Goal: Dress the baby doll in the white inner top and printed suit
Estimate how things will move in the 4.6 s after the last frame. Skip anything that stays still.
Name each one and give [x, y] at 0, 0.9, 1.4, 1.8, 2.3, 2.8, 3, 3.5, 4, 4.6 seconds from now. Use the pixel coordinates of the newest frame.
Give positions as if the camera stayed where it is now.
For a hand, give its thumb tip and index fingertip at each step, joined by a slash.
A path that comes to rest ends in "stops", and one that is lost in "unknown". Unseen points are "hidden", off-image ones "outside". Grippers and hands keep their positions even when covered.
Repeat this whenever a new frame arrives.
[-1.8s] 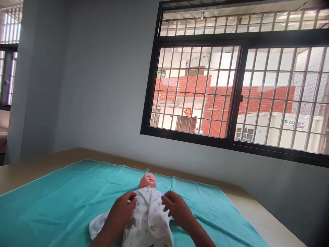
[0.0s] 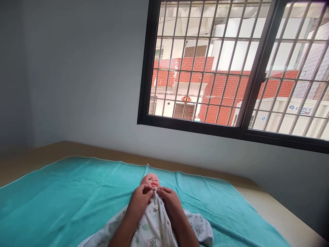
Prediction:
white printed baby jacket: [154, 222] [154, 223] [152, 230] [151, 230] [153, 231] [150, 235] [150, 246] outside outside outside
left hand: [156, 190]/[154, 191] [153, 188]/[148, 186] [154, 190]/[149, 187] [155, 190]/[149, 186] [154, 199]/[156, 187] [151, 194]/[153, 190] [149, 196]/[151, 197] [150, 212]/[151, 210] [153, 215]/[154, 215] [154, 221]/[156, 218]
right hand: [155, 191]/[154, 191] [156, 192]/[154, 193] [152, 196]/[154, 196] [152, 195]/[154, 197] [154, 192]/[156, 198] [154, 190]/[156, 195] [153, 195]/[156, 205] [153, 214]/[159, 220] [158, 208]/[162, 214] [148, 212]/[159, 219]

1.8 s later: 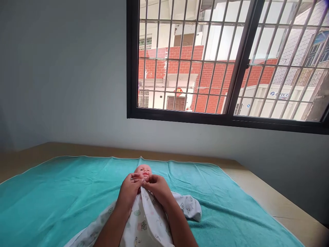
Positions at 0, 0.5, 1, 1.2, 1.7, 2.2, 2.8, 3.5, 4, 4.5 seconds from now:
white printed baby jacket: [144, 215] [146, 215] [144, 219] [143, 229] [141, 233] [141, 235] [140, 236] [140, 238] [140, 243] [141, 242]
left hand: [146, 179]/[140, 176] [146, 187]/[147, 176] [143, 182]/[145, 179] [141, 185]/[143, 185] [141, 198]/[142, 197] [144, 201]/[145, 201] [145, 206]/[147, 203] [143, 207]/[145, 208] [148, 202]/[146, 205] [144, 202]/[143, 203]
right hand: [143, 184]/[145, 185] [145, 181]/[148, 186] [146, 179]/[148, 184] [144, 183]/[148, 192] [145, 200]/[150, 205] [150, 194]/[153, 199] [139, 199]/[151, 204] [147, 207]/[151, 211] [146, 208]/[151, 212] [147, 204]/[150, 204]

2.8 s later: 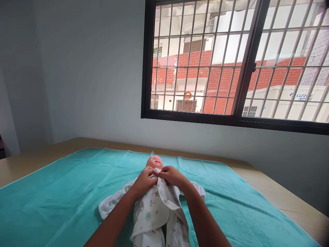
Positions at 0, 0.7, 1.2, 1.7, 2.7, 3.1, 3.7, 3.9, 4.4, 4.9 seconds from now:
left hand: [159, 179]/[160, 177] [158, 179]/[159, 181] [162, 174]/[160, 177] [159, 173]/[158, 175] [161, 172]/[158, 174] [160, 172]/[158, 173] [162, 171]/[157, 173] [161, 170]/[156, 172] [156, 175]/[155, 171] [159, 169]/[162, 172]
right hand: [155, 173]/[163, 179] [160, 179]/[163, 182] [159, 180]/[164, 182] [161, 176]/[163, 178] [163, 173]/[161, 172] [162, 175]/[160, 174] [161, 172]/[158, 172] [157, 177]/[157, 173] [160, 164]/[161, 169] [157, 168]/[161, 174]

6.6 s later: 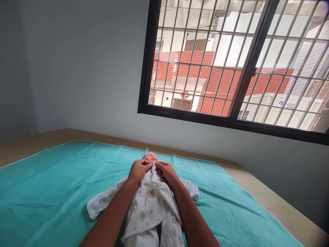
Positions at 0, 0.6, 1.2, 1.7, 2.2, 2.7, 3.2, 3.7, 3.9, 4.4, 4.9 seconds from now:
left hand: [153, 165]/[153, 166] [152, 166]/[151, 163] [152, 168]/[150, 162] [152, 165]/[149, 162] [150, 166]/[148, 162] [149, 166]/[150, 168] [151, 164]/[153, 170] [153, 166]/[154, 167] [152, 166]/[152, 169] stops
right hand: [155, 164]/[154, 168] [151, 168]/[152, 167] [151, 168]/[152, 165] [151, 167]/[152, 166] [152, 167]/[151, 165] [157, 168]/[153, 167] [161, 169]/[155, 170] stops

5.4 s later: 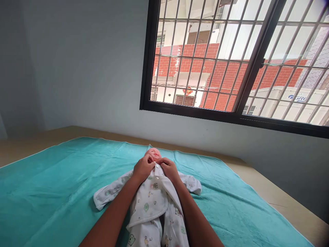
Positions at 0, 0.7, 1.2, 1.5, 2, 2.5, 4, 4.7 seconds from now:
left hand: [153, 162]/[152, 164] [156, 159]/[156, 160] [159, 159]/[157, 166] [158, 171]/[157, 175] [162, 183]/[162, 183] [164, 173]/[161, 175] [162, 172]/[160, 166] [163, 169]/[161, 163]
right hand: [161, 163]/[157, 164] [161, 164]/[158, 164] [160, 182]/[167, 183] [170, 174]/[172, 177] [170, 174]/[172, 178] [170, 175]/[174, 177] [165, 175]/[169, 176] [164, 173]/[168, 173]

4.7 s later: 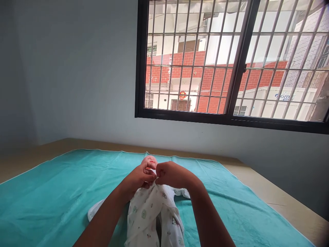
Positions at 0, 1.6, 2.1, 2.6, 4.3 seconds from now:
left hand: [157, 177]/[155, 171] [143, 235]/[147, 219] unknown
right hand: [158, 182]/[162, 181] [176, 226]/[171, 220] unknown

